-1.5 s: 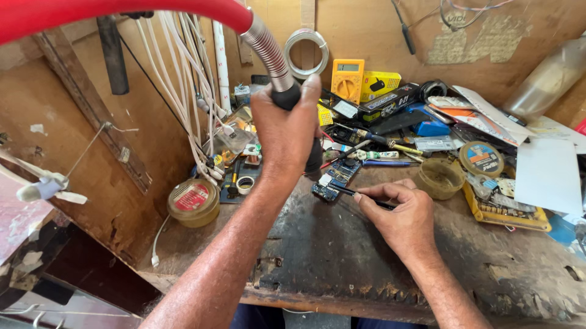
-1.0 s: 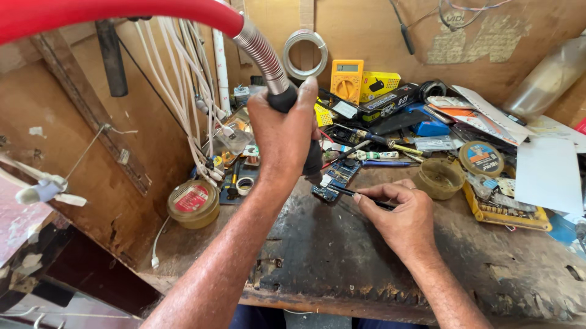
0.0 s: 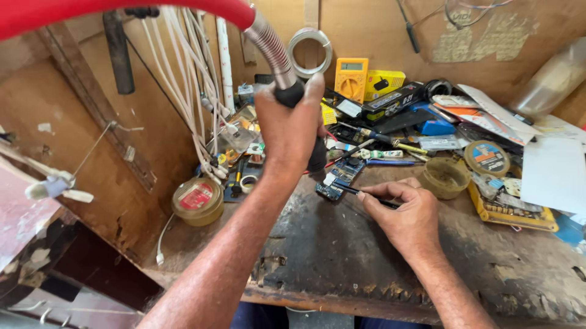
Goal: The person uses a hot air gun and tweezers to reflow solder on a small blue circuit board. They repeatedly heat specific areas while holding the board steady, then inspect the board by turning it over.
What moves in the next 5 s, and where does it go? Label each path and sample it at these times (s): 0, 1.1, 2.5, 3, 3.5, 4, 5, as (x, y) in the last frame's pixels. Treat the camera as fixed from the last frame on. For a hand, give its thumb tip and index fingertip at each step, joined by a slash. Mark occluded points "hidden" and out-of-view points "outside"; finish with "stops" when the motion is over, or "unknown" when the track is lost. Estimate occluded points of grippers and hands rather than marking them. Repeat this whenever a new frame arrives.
black hot air gun with red hose: (289, 93) (280, 93) (285, 94) (289, 92) (289, 100) (279, 105) (281, 111)
left hand: (319, 76)/(317, 102) (312, 74)/(311, 105) (315, 77)/(315, 108) (318, 72)/(317, 102) (318, 81)/(316, 108) (305, 83)/(297, 103) (310, 87)/(301, 111)

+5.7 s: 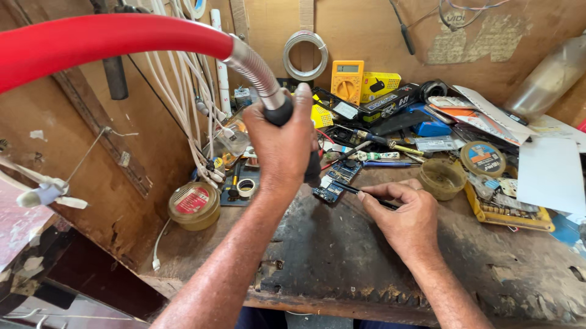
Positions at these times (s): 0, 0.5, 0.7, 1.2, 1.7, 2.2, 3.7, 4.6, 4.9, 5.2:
left hand: (307, 86)/(298, 110) (305, 86)/(292, 107) (307, 87)/(287, 100) (299, 86)/(292, 104) (306, 83)/(299, 109) (305, 86)/(293, 106) (297, 84)/(287, 100) (301, 81)/(291, 102) (309, 80)/(301, 103) (305, 84)/(298, 107)

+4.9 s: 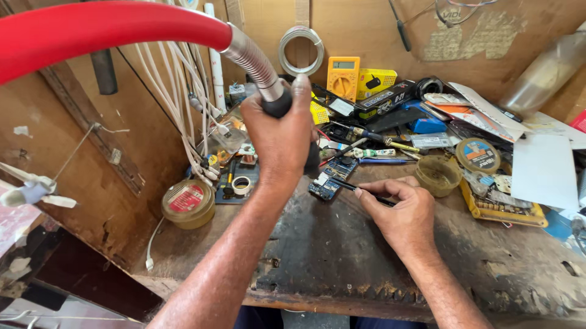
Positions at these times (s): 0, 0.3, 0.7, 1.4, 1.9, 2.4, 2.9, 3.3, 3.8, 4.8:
black hot air gun with red hose: (277, 103) (273, 105) (267, 109) (265, 111) (275, 102) (275, 106) (272, 103) (275, 102) (268, 103) (263, 110)
left hand: (305, 77)/(297, 100) (301, 81)/(294, 105) (295, 83)/(292, 106) (291, 86)/(282, 101) (303, 75)/(300, 102) (302, 81)/(294, 101) (301, 77)/(292, 96) (303, 78)/(295, 102) (297, 78)/(288, 101) (292, 83)/(288, 107)

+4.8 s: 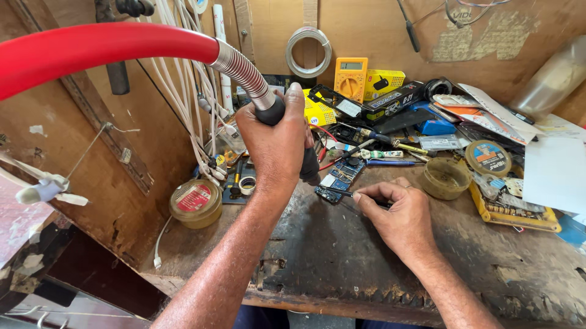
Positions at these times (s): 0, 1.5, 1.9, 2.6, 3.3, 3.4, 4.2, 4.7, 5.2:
black hot air gun with red hose: (270, 111) (271, 111) (279, 114) (249, 109) (220, 119) (222, 119) (235, 123) (274, 116) (277, 106)
black tweezers: (354, 196) (366, 190) (368, 189) (375, 179) (337, 174) (328, 179) (370, 171) (365, 192) (365, 193)
small blue circuit board: (341, 179) (341, 179) (341, 179) (341, 179) (328, 185) (329, 181) (339, 179) stops
left hand: (299, 85)/(295, 109) (298, 86)/(291, 106) (307, 87)/(300, 109) (277, 80)/(255, 91) (249, 83)/(244, 104) (250, 86)/(241, 102) (265, 88)/(258, 105) (304, 87)/(295, 110) (307, 81)/(300, 105)
right hand: (359, 198)/(363, 193) (367, 194)/(372, 187) (370, 193)/(375, 186) (378, 186)/(379, 177) (337, 182)/(339, 163) (329, 189)/(333, 182) (367, 175)/(373, 173) (367, 196)/(374, 189) (367, 199)/(374, 192)

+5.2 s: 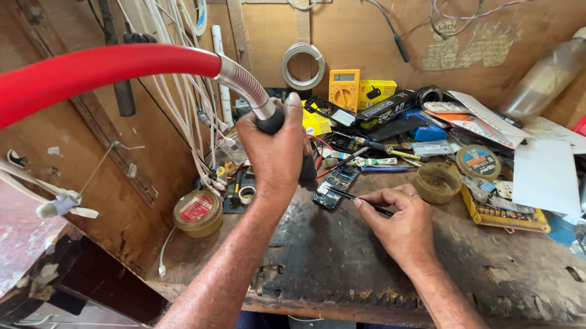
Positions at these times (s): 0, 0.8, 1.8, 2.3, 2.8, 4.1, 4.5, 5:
black hot air gun with red hose: (270, 121) (271, 117) (266, 129) (265, 128) (261, 123) (277, 117) (276, 111) (284, 106)
left hand: (297, 97)/(291, 119) (294, 95)/(273, 110) (288, 104)/(272, 117) (290, 101)/(285, 120) (286, 98)/(287, 119) (302, 93)/(299, 118) (302, 90)/(298, 113) (309, 85)/(309, 110)

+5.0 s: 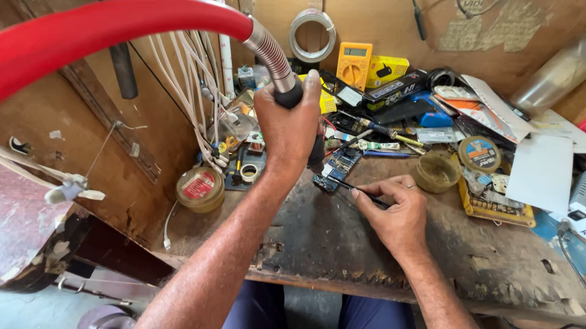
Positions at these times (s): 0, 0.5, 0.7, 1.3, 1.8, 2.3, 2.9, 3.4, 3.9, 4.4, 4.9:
black hot air gun with red hose: (288, 93) (294, 93) (278, 84) (287, 90) (283, 91) (267, 99) (239, 110) (242, 105) (234, 112) (242, 114) (258, 120)
black tweezers: (357, 190) (356, 192) (355, 192) (358, 192) (365, 183) (388, 171) (355, 143) (357, 157) (352, 162) (369, 170) (364, 185)
small blue circuit board: (337, 169) (337, 169) (337, 169) (337, 169) (337, 169) (337, 169) (337, 169) (334, 167) (336, 169) (356, 183) (349, 189)
left hand: (316, 73)/(314, 99) (321, 75)/(318, 103) (304, 67)/(304, 94) (314, 71)/(309, 96) (311, 73)/(309, 101) (295, 74)/(291, 94) (271, 77)/(263, 104) (271, 74)/(267, 100) (263, 80)/(256, 106) (272, 84)/(269, 109) (288, 91)/(282, 115)
right hand: (358, 195)/(364, 188) (357, 196)/(363, 189) (357, 197)/(362, 190) (359, 196)/(366, 190) (366, 188)/(374, 183) (388, 177)/(389, 172) (365, 153)/(366, 150) (360, 166)/(345, 157) (349, 175)/(333, 153) (343, 190)/(381, 187) (343, 191)/(370, 203)

